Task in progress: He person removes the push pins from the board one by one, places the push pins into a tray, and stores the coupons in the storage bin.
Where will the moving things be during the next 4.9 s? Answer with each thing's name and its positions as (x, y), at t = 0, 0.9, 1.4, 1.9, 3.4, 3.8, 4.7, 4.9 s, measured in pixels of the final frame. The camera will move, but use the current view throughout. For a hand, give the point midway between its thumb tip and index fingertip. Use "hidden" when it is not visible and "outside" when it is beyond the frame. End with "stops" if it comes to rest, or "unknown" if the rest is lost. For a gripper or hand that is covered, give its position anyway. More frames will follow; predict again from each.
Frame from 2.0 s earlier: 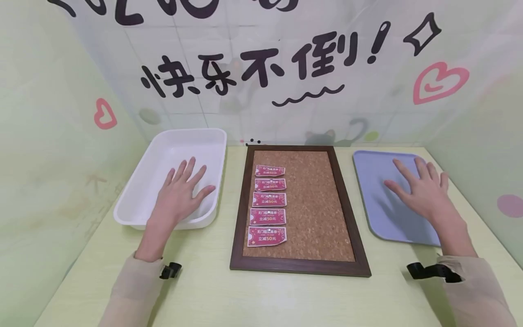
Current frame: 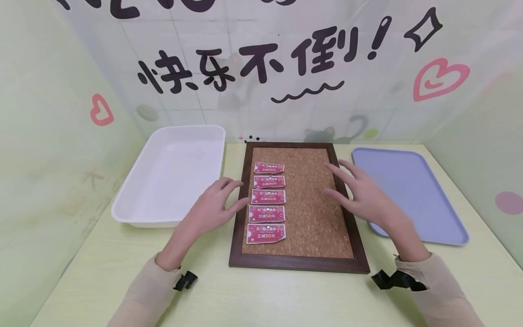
pink coupon: (266, 233) (266, 233) (266, 233) (266, 233) (266, 235) (266, 235) (262, 226) (261, 223)
small metal push pin: (268, 225) (268, 225) (268, 225) (268, 226) (267, 227) (267, 226) (281, 201) (288, 197)
left hand: (246, 193) (255, 220) (255, 226) (253, 228) (252, 228) (251, 227) (248, 219) (247, 217)
right hand: (328, 179) (286, 205) (271, 225) (267, 228) (266, 229) (267, 229) (283, 206) (291, 200)

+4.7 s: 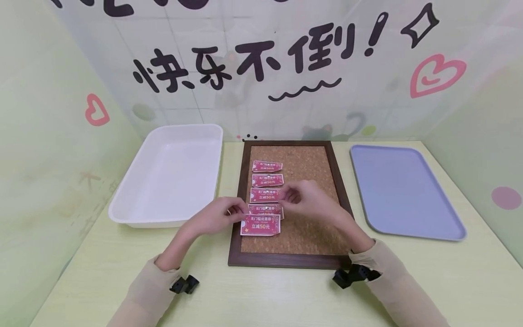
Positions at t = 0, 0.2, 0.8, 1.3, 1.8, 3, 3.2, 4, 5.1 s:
pink coupon: (261, 225) (260, 222) (250, 207) (232, 192) (212, 180) (181, 180) (181, 182) (180, 187) (179, 187)
small metal push pin: (279, 200) (286, 195) (308, 185) (329, 180) (358, 176) (395, 181) (399, 183) (400, 188) (401, 188)
left hand: (246, 218) (245, 216) (234, 203) (215, 190) (195, 181) (165, 184) (165, 186) (164, 191) (169, 178)
right hand: (282, 204) (289, 198) (311, 187) (332, 182) (361, 178) (400, 179) (404, 183) (406, 187) (406, 178)

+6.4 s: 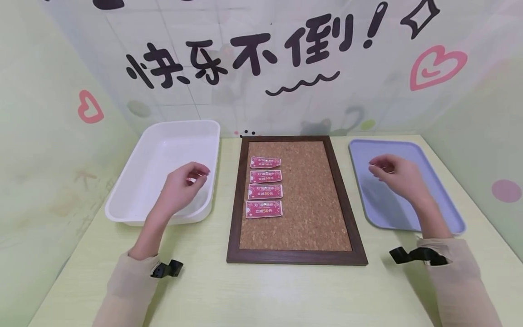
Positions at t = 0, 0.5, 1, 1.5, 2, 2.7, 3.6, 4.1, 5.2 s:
small metal push pin: (266, 203) (266, 203) (266, 203) (266, 203) (266, 203) (266, 203) (265, 203) (265, 204) (273, 191)
left hand: (206, 175) (218, 180) (227, 185) (242, 193) (248, 201) stops
right hand: (374, 167) (357, 168) (341, 172) (324, 177) (300, 185) (271, 201) (264, 206) (264, 206) (275, 194)

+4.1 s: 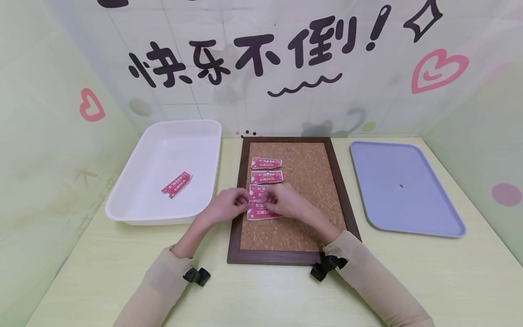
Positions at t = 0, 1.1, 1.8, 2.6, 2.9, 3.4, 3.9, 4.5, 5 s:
pink coupon: (264, 210) (263, 207) (254, 197) (229, 178) (214, 170) (193, 166) (182, 168) (177, 173) (179, 178)
small metal push pin: (266, 204) (274, 192) (292, 177) (329, 167) (344, 166) (370, 161) (389, 164) (404, 176) (408, 184)
left hand: (251, 206) (249, 202) (240, 193) (212, 176) (199, 170) (177, 167) (166, 170) (163, 176) (163, 181)
right hand: (265, 206) (276, 194) (295, 179) (331, 169) (347, 169) (373, 162) (394, 164) (409, 175) (415, 184)

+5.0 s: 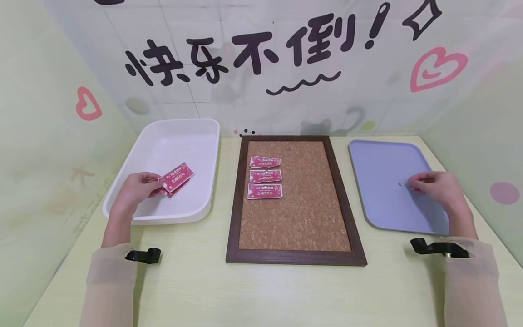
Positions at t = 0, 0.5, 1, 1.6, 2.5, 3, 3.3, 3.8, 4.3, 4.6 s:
left hand: (161, 181) (161, 186) (161, 183) (169, 174) (203, 174) (220, 179) (229, 181) (243, 185) (249, 188) (251, 187)
right hand: (414, 182) (411, 184) (412, 183) (410, 175) (381, 166) (355, 167) (336, 171) (312, 177) (290, 184) (277, 188)

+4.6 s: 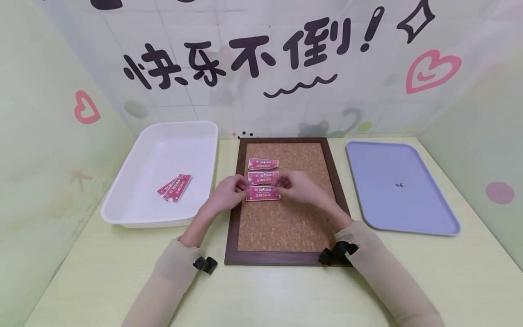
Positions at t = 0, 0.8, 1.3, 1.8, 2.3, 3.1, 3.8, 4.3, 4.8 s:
pink coupon: (263, 193) (262, 194) (262, 194) (262, 194) (262, 194) (261, 194) (260, 191) (253, 186) (240, 181)
small metal push pin: (264, 189) (264, 189) (263, 188) (263, 188) (262, 188) (261, 189) (269, 185) (280, 172) (301, 167)
left hand: (250, 189) (250, 188) (249, 189) (249, 189) (248, 192) (248, 192) (246, 189) (238, 183) (223, 180)
right hand: (275, 189) (264, 189) (263, 189) (263, 189) (263, 190) (263, 190) (270, 184) (283, 174) (303, 169)

